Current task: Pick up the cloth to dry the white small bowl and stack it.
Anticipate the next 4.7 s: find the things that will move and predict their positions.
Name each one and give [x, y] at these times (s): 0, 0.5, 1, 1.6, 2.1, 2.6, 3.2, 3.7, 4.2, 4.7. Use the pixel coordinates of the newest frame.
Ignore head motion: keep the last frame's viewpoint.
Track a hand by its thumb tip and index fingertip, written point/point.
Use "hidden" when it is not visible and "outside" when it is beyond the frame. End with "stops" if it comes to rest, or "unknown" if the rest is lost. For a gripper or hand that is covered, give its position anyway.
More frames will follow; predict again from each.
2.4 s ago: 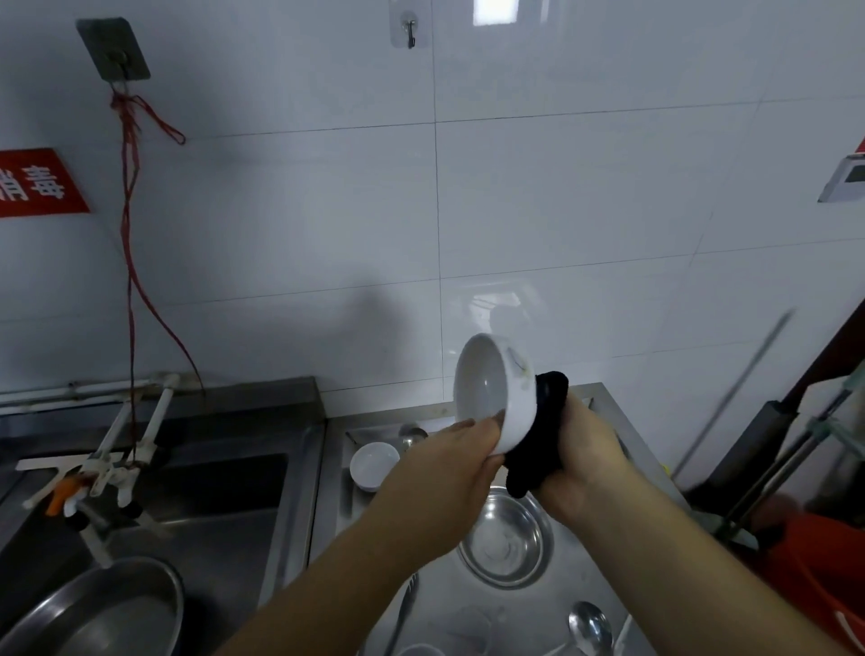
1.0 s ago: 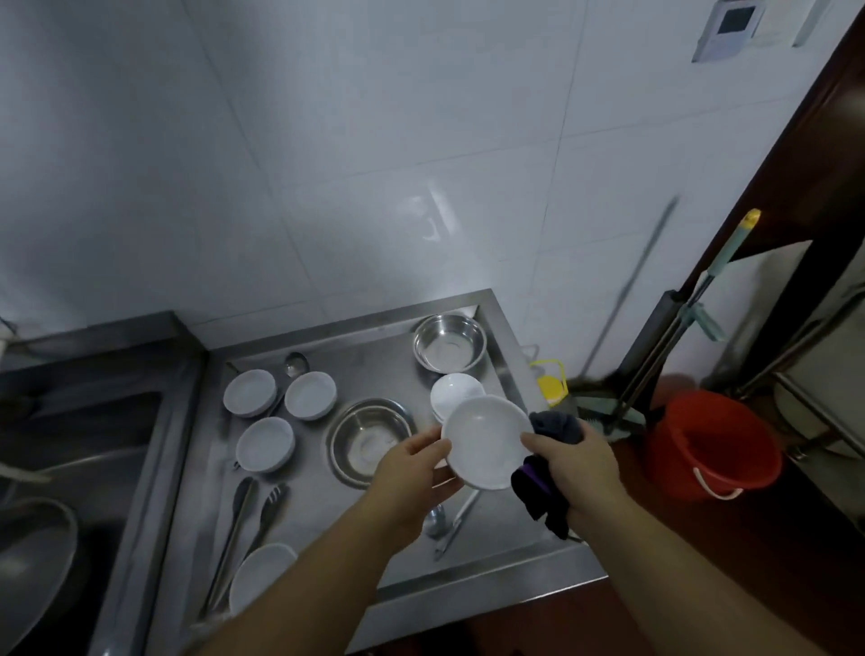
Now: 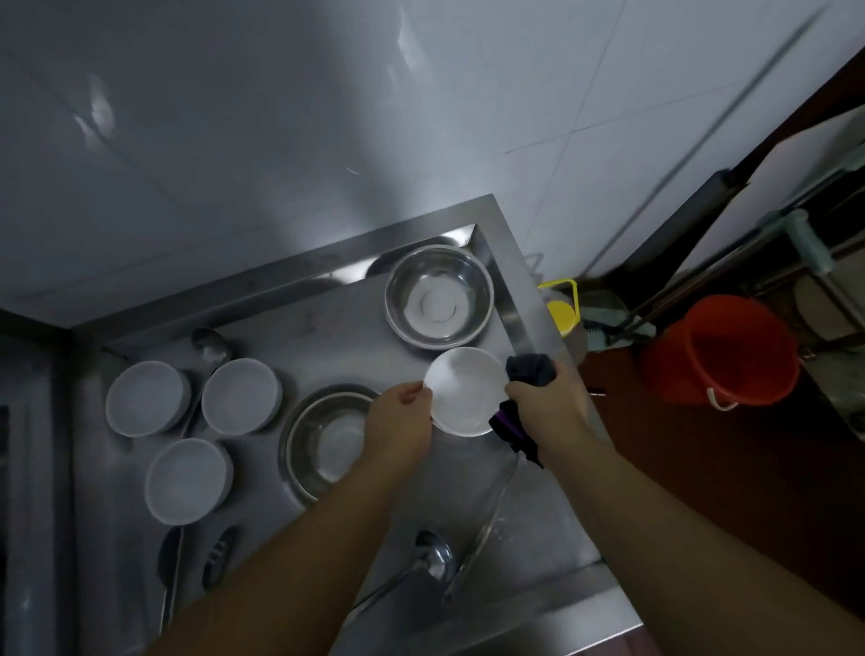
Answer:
dark cloth with purple trim: [522, 403] [515, 400] [565, 448] [432, 649] outside outside outside outside outside outside
left hand: [424, 389]/[428, 384] [419, 392]/[431, 395] [402, 471]/[403, 461] outside outside outside outside outside unknown
right hand: [511, 388]/[522, 370] [503, 385]/[516, 367] [550, 444]/[558, 425] outside/[426, 624] outside/[290, 642] outside/[266, 639] outside outside outside unknown

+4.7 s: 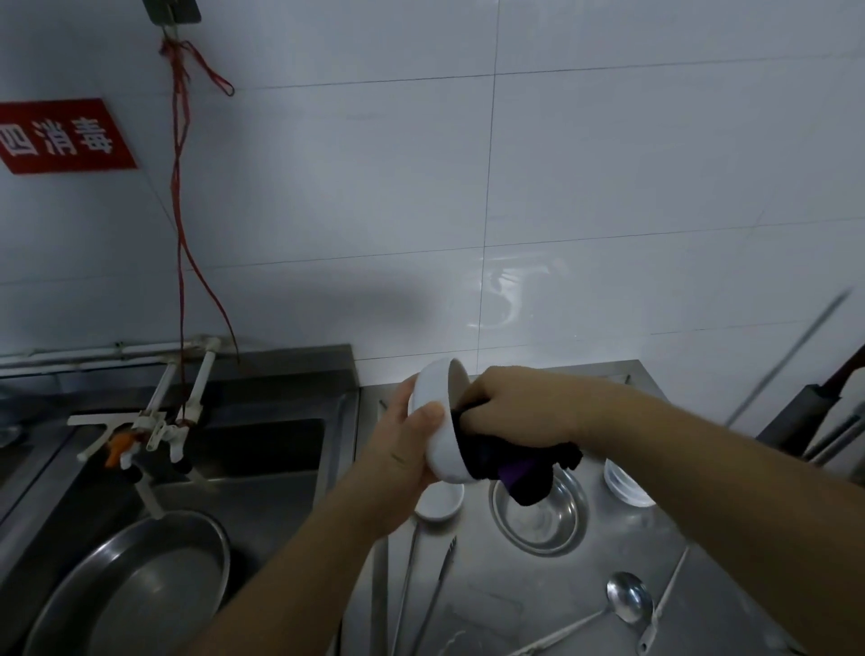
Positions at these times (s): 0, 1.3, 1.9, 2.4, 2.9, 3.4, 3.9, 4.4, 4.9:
dark cloth with purple trim: [516, 463] [506, 444] [533, 476] [527, 483] [546, 450] [529, 493] [468, 404] [512, 367] [524, 403]
small white bowl: [443, 419] [456, 424] [460, 440] [463, 437] [485, 401] [460, 400] [453, 433] [496, 420] [482, 422]
left hand: [452, 402]/[448, 377] [470, 409]/[469, 397] [481, 429]/[460, 392] [486, 443]/[459, 382] [421, 406]/[467, 435] [418, 389]/[438, 381] [464, 428]/[475, 400] [483, 428]/[493, 410] [453, 401]/[475, 385]
right hand: [458, 420]/[464, 435] [467, 411]/[457, 402] [484, 434]/[475, 445] [485, 413]/[466, 431] [524, 371]/[494, 380] [502, 416]/[492, 460] [473, 421]/[451, 374] [512, 336]/[500, 333] [508, 356]/[499, 353]

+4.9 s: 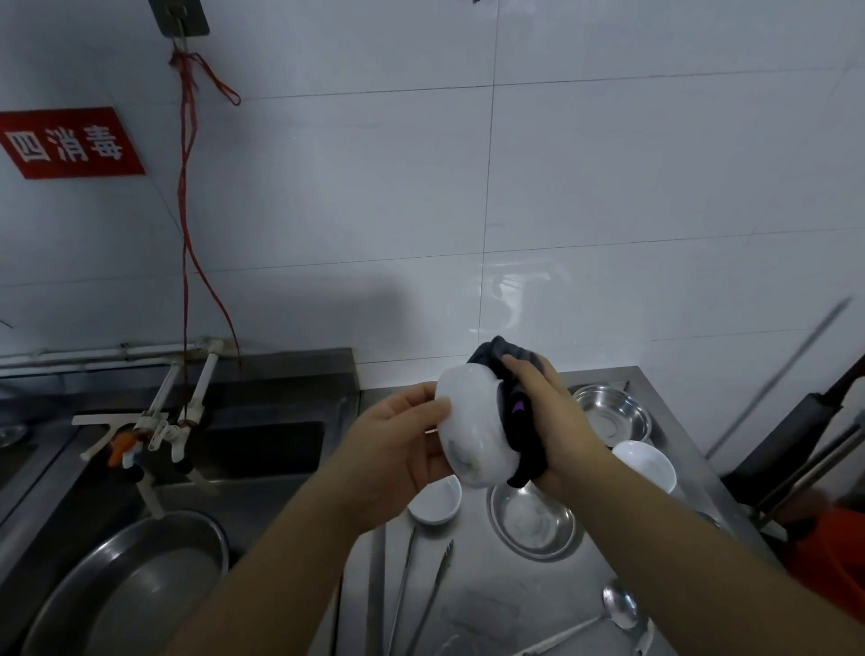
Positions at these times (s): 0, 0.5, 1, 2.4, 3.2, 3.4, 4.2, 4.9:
dark cloth with purple trim: [516, 406] [525, 408] [534, 404] [641, 519] [794, 619] [810, 634] [772, 604] [619, 529]
small white bowl: [476, 425] [485, 398] [496, 388] [585, 473] [719, 581] [736, 603] [719, 608] [718, 602]
left hand: [445, 403]/[469, 387] [484, 425]/[488, 385] [501, 445]/[511, 397] [539, 453]/[537, 436] [688, 574]/[687, 566] [701, 594]/[697, 590] [686, 612]/[682, 599] [524, 581]/[518, 568]
right hand: [501, 359]/[493, 356] [511, 350]/[493, 369] [515, 355]/[500, 374] [627, 468]/[628, 475] [767, 589]/[773, 589] [787, 612]/[788, 604] [775, 615]/[770, 591] [634, 546]/[619, 526]

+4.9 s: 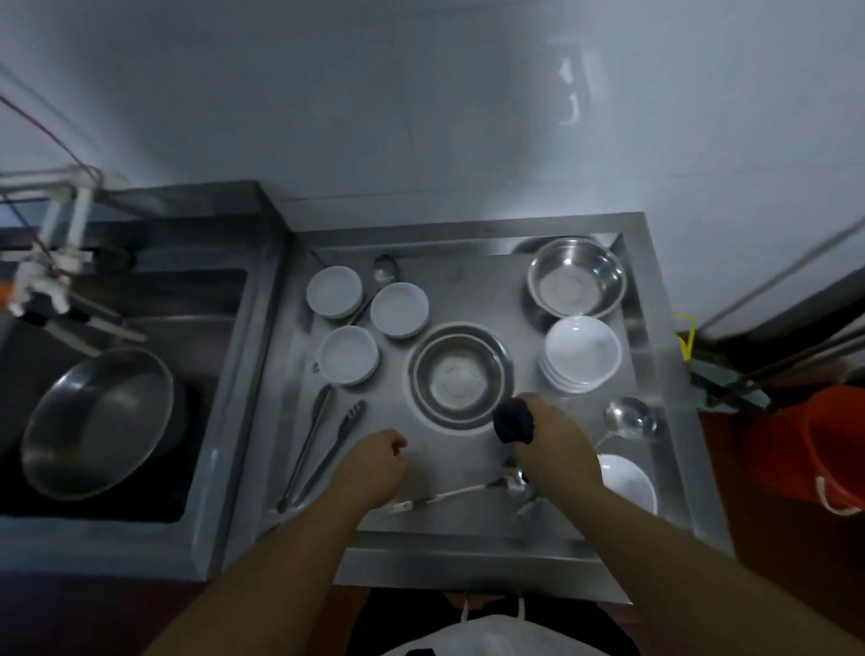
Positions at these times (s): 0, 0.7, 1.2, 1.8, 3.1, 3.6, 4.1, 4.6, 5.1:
dark cloth with purple trim: [512, 422] [371, 399] [377, 416] [326, 343] [161, 341] [154, 433] [121, 359] [140, 456] [148, 368]
small white bowl: [347, 356] [347, 356] [351, 353] [321, 357] [160, 378] [139, 373] [137, 355] [147, 381] [114, 374]
left hand: [400, 457]/[405, 441] [319, 366]/[315, 373] [324, 356]/[328, 364] [304, 361]/[318, 360] [30, 334]/[195, 321] [75, 375]/[165, 308] [22, 350]/[199, 317] [24, 394]/[199, 340] outside/[169, 321]
right hand: [522, 441]/[514, 418] [378, 416]/[373, 382] [373, 424]/[379, 404] [316, 345]/[329, 310] [172, 359]/[126, 338] [56, 373]/[133, 389] [102, 335]/[90, 307] [62, 398]/[122, 405] [143, 381]/[119, 328]

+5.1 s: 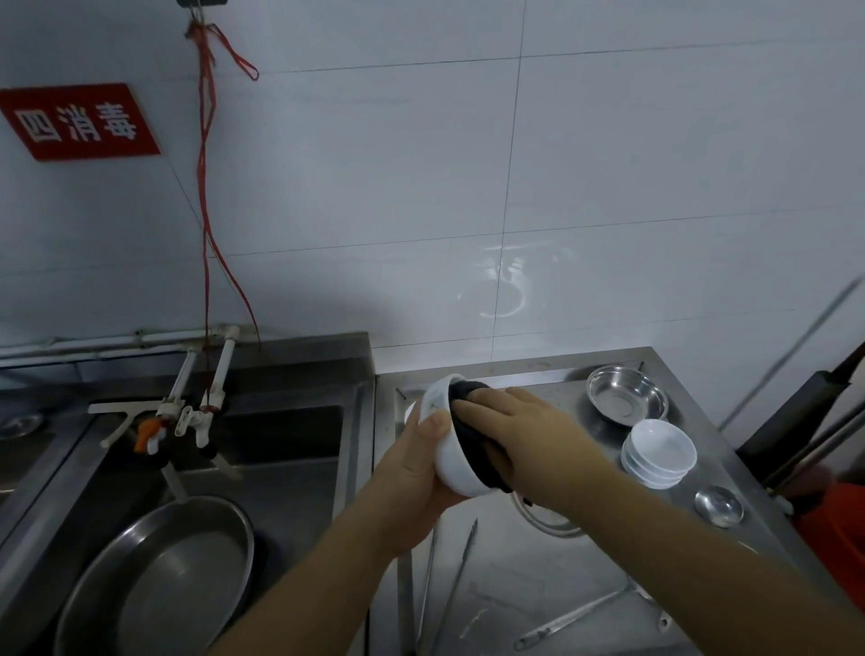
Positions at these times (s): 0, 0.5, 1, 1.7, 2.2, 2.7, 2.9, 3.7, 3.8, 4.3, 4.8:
dark cloth with purple trim: [473, 430] [511, 444] [517, 466] [538, 438] [536, 454] [469, 408] [494, 384] [532, 372] [538, 387] [534, 390] [551, 414]
small white bowl: [453, 436] [462, 439] [464, 428] [485, 389] [445, 390] [470, 466] [480, 439] [497, 409] [499, 409] [498, 422] [515, 402]
left hand: [467, 419]/[469, 401] [487, 429]/[473, 394] [491, 435]/[467, 367] [454, 419]/[473, 420] [414, 385]/[424, 374] [471, 438]/[485, 414] [469, 437]/[487, 417] [473, 396]/[492, 375] [481, 410]/[499, 385] [482, 415]/[493, 382] [518, 439]/[518, 399]
right hand: [472, 440]/[446, 405] [489, 411]/[463, 434] [482, 404]/[460, 418] [525, 363]/[497, 376] [515, 392]/[517, 405] [471, 424]/[451, 392] [492, 367]/[475, 346] [536, 335]/[505, 341] [540, 347]/[507, 358] [541, 349]/[538, 330] [536, 371]/[508, 386]

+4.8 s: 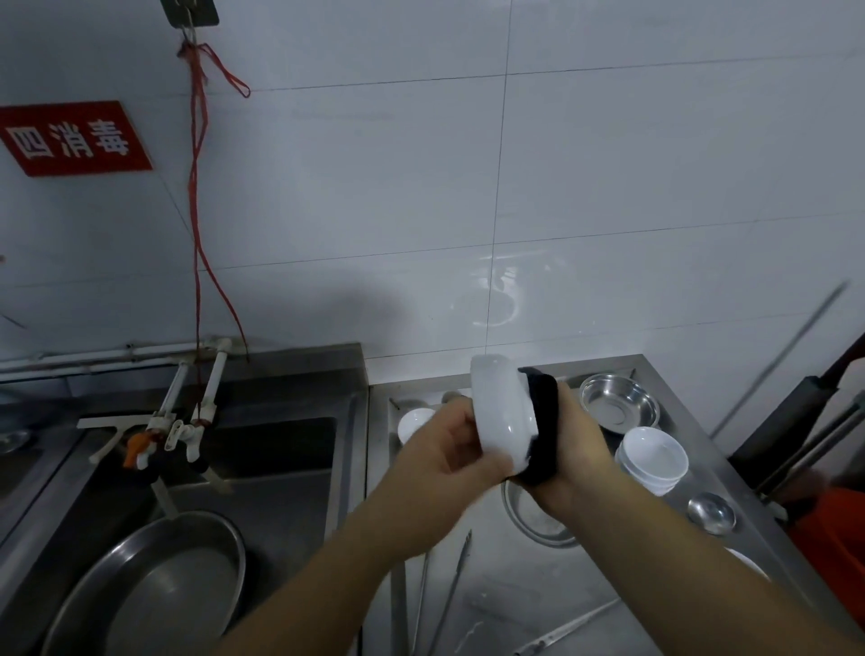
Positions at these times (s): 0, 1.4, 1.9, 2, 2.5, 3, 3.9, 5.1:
dark cloth with purple trim: [539, 423] [538, 425] [570, 466] [586, 482] [706, 524] [860, 552] [815, 603] [668, 510]
small white bowl: [503, 413] [493, 409] [514, 437] [530, 446] [629, 481] [774, 519] [750, 585] [749, 577]
left hand: [504, 450]/[505, 410] [510, 459]/[504, 456] [516, 454]/[520, 448] [490, 423]/[498, 417] [582, 466]/[598, 454] [736, 505]/[731, 498] [709, 575]/[711, 567] [584, 545]/[569, 535]
right hand: [524, 382]/[497, 396] [545, 390]/[536, 375] [550, 423]/[564, 423] [572, 438]/[576, 441] [681, 485]/[696, 475] [828, 522]/[846, 507] [800, 599]/[805, 576] [663, 514]/[657, 496]

